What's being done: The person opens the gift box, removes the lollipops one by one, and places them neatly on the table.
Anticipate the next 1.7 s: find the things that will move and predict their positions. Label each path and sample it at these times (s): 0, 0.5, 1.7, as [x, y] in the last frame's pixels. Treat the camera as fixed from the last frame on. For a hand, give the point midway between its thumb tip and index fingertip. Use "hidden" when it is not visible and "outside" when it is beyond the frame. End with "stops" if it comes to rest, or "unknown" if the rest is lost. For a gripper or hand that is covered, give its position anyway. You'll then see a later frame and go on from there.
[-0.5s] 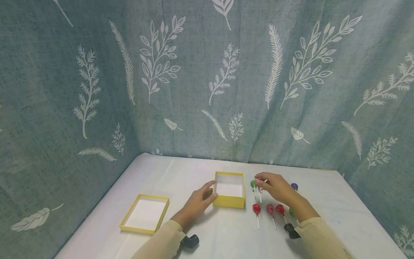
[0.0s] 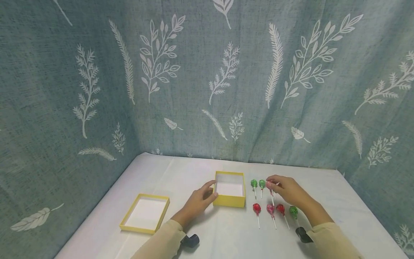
pink lollipop: [271, 190] [286, 193] [307, 213]
right hand: [260, 183] [275, 187] [295, 204]

